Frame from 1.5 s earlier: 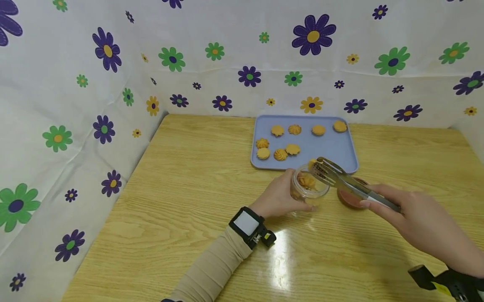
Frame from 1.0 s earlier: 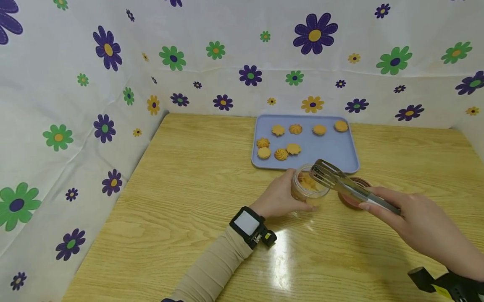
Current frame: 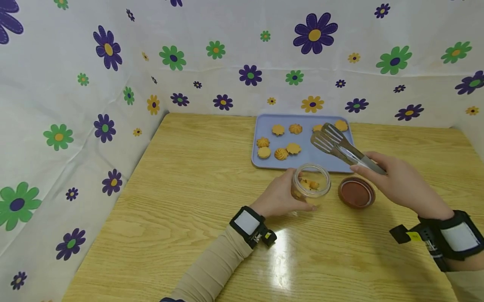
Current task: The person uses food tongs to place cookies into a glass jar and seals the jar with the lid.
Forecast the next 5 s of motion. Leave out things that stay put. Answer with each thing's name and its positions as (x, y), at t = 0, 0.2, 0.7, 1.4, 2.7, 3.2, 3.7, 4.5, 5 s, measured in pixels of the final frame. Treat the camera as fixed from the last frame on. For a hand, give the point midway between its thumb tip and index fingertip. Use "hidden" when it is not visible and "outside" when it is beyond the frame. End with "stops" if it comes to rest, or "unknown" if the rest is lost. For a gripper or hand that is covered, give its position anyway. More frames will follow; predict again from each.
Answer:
metal food tongs: (348, 152) (339, 149) (321, 150) (312, 154) (312, 157) (325, 152) (347, 155) (350, 179) (349, 177)
scalloped golden cookie: (293, 148) (293, 148) (293, 148) (293, 148) (293, 149) (305, 141) (320, 139) (316, 166) (314, 164)
right hand: (340, 162) (330, 157) (314, 157) (309, 159) (308, 164) (317, 164) (338, 165) (346, 189) (343, 185)

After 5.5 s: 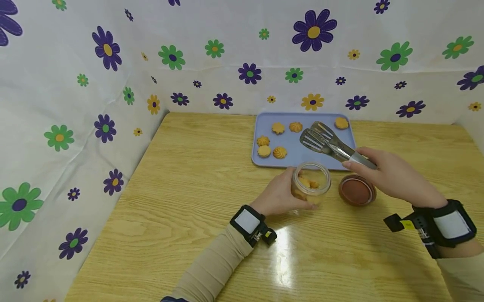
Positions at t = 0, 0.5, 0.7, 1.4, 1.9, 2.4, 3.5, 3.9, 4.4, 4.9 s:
metal food tongs: (338, 148) (319, 149) (311, 149) (303, 155) (302, 153) (313, 152) (349, 152) (353, 173) (352, 181) (351, 176)
swirled golden cookie: (280, 153) (280, 153) (280, 153) (280, 153) (284, 148) (294, 146) (310, 137) (312, 158) (313, 169) (313, 180)
right hand: (332, 160) (315, 155) (308, 154) (301, 159) (301, 158) (309, 157) (343, 158) (349, 177) (348, 184) (347, 182)

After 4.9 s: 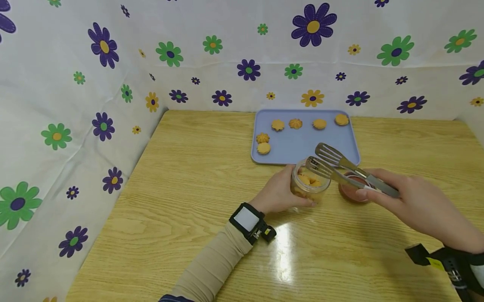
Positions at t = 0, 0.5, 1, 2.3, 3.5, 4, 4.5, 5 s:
metal food tongs: (351, 174) (338, 149) (315, 132) (292, 133) (339, 145) (355, 174) (357, 182) (357, 177)
flower-shaped golden cookie: (278, 125) (278, 125) (278, 125) (275, 125) (303, 128) (312, 158) (313, 169) (314, 181)
right hand: (347, 179) (333, 155) (312, 140) (290, 142) (338, 157) (357, 182) (355, 190) (357, 183)

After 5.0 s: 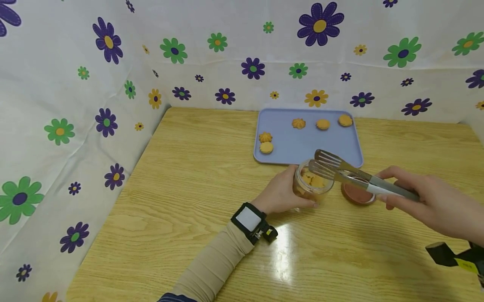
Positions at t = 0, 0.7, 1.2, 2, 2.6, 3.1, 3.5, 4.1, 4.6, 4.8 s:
metal food tongs: (361, 179) (354, 127) (346, 129) (341, 134) (338, 135) (342, 134) (355, 131) (364, 155) (360, 176) (358, 179)
round golden cookie: (323, 124) (323, 124) (323, 124) (323, 124) (322, 123) (325, 120) (336, 114) (330, 133) (321, 157) (318, 160)
right hand: (361, 185) (348, 139) (339, 138) (334, 143) (331, 146) (335, 145) (348, 145) (363, 169) (361, 188) (358, 190)

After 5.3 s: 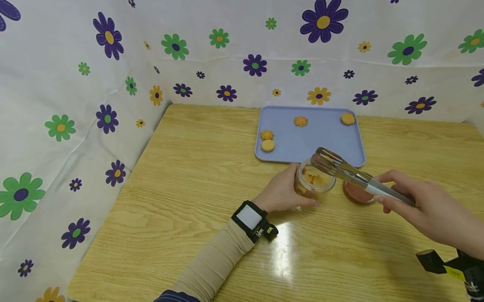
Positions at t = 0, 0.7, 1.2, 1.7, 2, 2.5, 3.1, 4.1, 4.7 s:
metal food tongs: (360, 179) (362, 178) (364, 161) (365, 132) (368, 129) (364, 131) (363, 130) (366, 130) (367, 143)
round golden cookie: (321, 160) (322, 176) stops
right hand: (359, 189) (359, 188) (362, 171) (359, 144) (359, 140) (356, 141) (355, 141) (356, 142) (362, 157)

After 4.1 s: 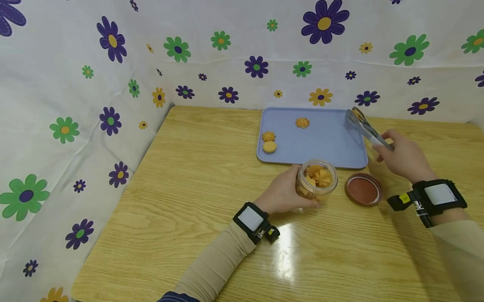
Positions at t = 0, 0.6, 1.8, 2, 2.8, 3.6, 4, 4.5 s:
metal food tongs: (368, 131) (369, 144) (354, 186) (354, 185) (340, 140) (323, 126) (319, 127) (318, 127)
round golden cookie: (355, 117) (342, 121) (315, 170) (314, 170) (316, 173) hidden hidden hidden
right hand: (359, 143) (364, 158) (352, 194) (351, 194) (338, 153) (319, 137) (315, 139) (314, 140)

